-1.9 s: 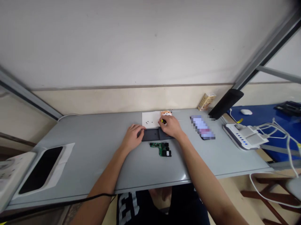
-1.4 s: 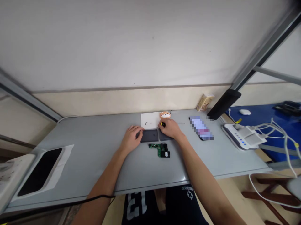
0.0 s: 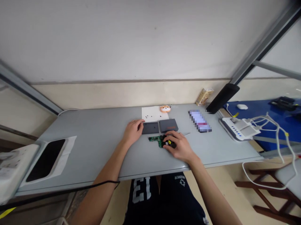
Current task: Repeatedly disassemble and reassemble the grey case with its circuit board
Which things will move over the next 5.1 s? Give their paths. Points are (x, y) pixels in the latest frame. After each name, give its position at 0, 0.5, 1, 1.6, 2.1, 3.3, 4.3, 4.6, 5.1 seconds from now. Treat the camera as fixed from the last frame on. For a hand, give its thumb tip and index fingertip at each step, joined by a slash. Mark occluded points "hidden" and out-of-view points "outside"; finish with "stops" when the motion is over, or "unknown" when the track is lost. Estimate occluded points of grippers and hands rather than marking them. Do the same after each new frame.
black and yellow screwdriver: (172, 143) (176, 137) (176, 138) (177, 138) (178, 138) (179, 135) (160, 126) stops
green circuit board: (160, 141) (160, 141) (160, 141) (160, 141) (160, 141) (160, 141) (151, 126) stops
right hand: (165, 146)/(164, 142) (171, 136)/(168, 132) (170, 137)/(167, 130) (171, 135)/(169, 128) (171, 136)/(169, 127) (174, 136)/(170, 130) (154, 130)/(153, 126) (154, 131)/(153, 126) (155, 134)/(154, 128)

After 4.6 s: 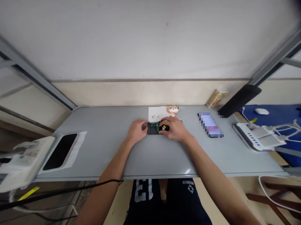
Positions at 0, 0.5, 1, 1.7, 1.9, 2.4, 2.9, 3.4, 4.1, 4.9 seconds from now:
black and yellow screwdriver: (166, 128) (166, 129) (174, 125) (180, 111) (179, 113) (179, 113) (180, 113) (181, 112) (178, 114) (177, 115)
tiny black screw: (167, 117) (167, 117) (167, 117) (167, 117) (167, 117) (167, 116) (167, 115) (164, 115) (159, 121) (159, 122)
left hand: (147, 126)/(149, 125) (146, 126)/(149, 125) (152, 126)/(154, 121) (163, 133)/(166, 122) (163, 133)/(166, 122) (163, 133)/(165, 123) (163, 133)/(166, 123) (162, 133)/(166, 123) (159, 123)/(159, 121) (158, 122)/(158, 123)
right hand: (160, 132)/(160, 127) (160, 135)/(160, 129) (168, 130)/(166, 124) (183, 106)/(181, 111) (181, 107)/(180, 113) (181, 107)/(179, 113) (183, 106)/(181, 113) (188, 105)/(182, 111) (186, 105)/(178, 113) (184, 106)/(178, 113)

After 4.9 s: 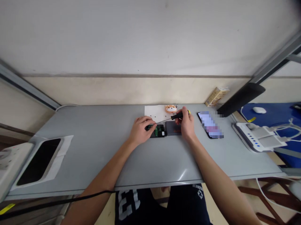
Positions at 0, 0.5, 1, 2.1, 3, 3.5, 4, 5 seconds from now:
black and yellow screwdriver: (176, 116) (177, 119) (174, 121) (168, 116) (172, 116) (173, 114) stops
tiny black screw: (157, 123) (165, 125) hidden hidden hidden hidden hidden hidden
left hand: (155, 124)/(155, 125) (159, 134)/(161, 123) (160, 136)/(162, 125) (160, 136)/(161, 131) stops
right hand: (184, 107)/(177, 114) (180, 109)/(178, 118) (175, 113)/(174, 121) (169, 104)/(162, 107) (176, 103)/(172, 109) stops

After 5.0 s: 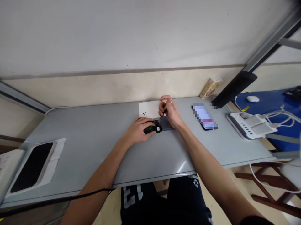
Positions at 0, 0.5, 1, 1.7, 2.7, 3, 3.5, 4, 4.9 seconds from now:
black and yellow screwdriver: (164, 109) (163, 109) (164, 111) (165, 111) (165, 110) (162, 110) (162, 109) (169, 104) (173, 102)
left hand: (155, 132)/(155, 128) (155, 132)/(155, 127) (154, 132)/(155, 127) (155, 132)/(155, 128) (154, 132)/(155, 127) (155, 131)/(155, 127) (154, 131)/(155, 127) (154, 131)/(156, 127) (146, 119)/(148, 119)
right hand: (168, 97)/(162, 103) (168, 97)/(162, 102) (165, 101)/(161, 107) (161, 101)/(166, 106) (163, 101)/(167, 105) (169, 96)/(164, 102) (167, 96)/(160, 103) (172, 95)/(171, 100) (177, 94)/(176, 99)

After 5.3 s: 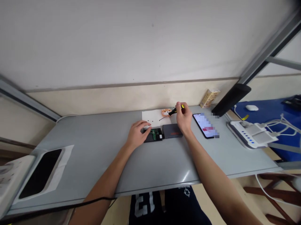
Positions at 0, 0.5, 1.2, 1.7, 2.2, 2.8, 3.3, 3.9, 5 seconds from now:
black and yellow screwdriver: (174, 111) (167, 115) (166, 116) (162, 118) (160, 119) (148, 120) (154, 120) (155, 120) (156, 117)
tiny black screw: (159, 120) (151, 126) (151, 128) (147, 130) (146, 132) hidden hidden hidden hidden
left hand: (150, 127)/(151, 126) (151, 128)/(152, 128) (150, 128)/(151, 129) (143, 127)/(147, 128) (145, 131)/(148, 132) stops
right hand: (179, 103)/(176, 109) (172, 105)/(169, 112) (171, 106)/(168, 112) (166, 110)/(164, 114) (162, 112)/(162, 115) (146, 112)/(148, 117) (152, 108)/(156, 113) (157, 106)/(157, 111) (162, 104)/(154, 111)

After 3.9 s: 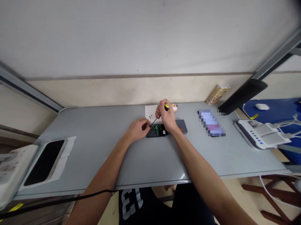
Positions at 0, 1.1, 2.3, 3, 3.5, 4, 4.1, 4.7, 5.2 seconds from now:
black and yellow screwdriver: (160, 114) (160, 112) (156, 112) (162, 114) (159, 117) (161, 113) (157, 114) (167, 110) (186, 125)
left hand: (148, 125)/(150, 127) (148, 125)/(151, 127) (148, 124)/(151, 127) (147, 125)/(151, 127) (147, 126)/(151, 127) (147, 127)/(151, 126) (147, 127)/(151, 127) (147, 127)/(152, 126) (150, 137)/(149, 119)
right hand: (163, 100)/(161, 105) (167, 98)/(159, 105) (163, 99)/(159, 102) (165, 100)/(162, 106) (158, 104)/(161, 107) (166, 102)/(157, 107) (166, 102)/(157, 104) (163, 108)/(160, 104) (183, 135)/(177, 124)

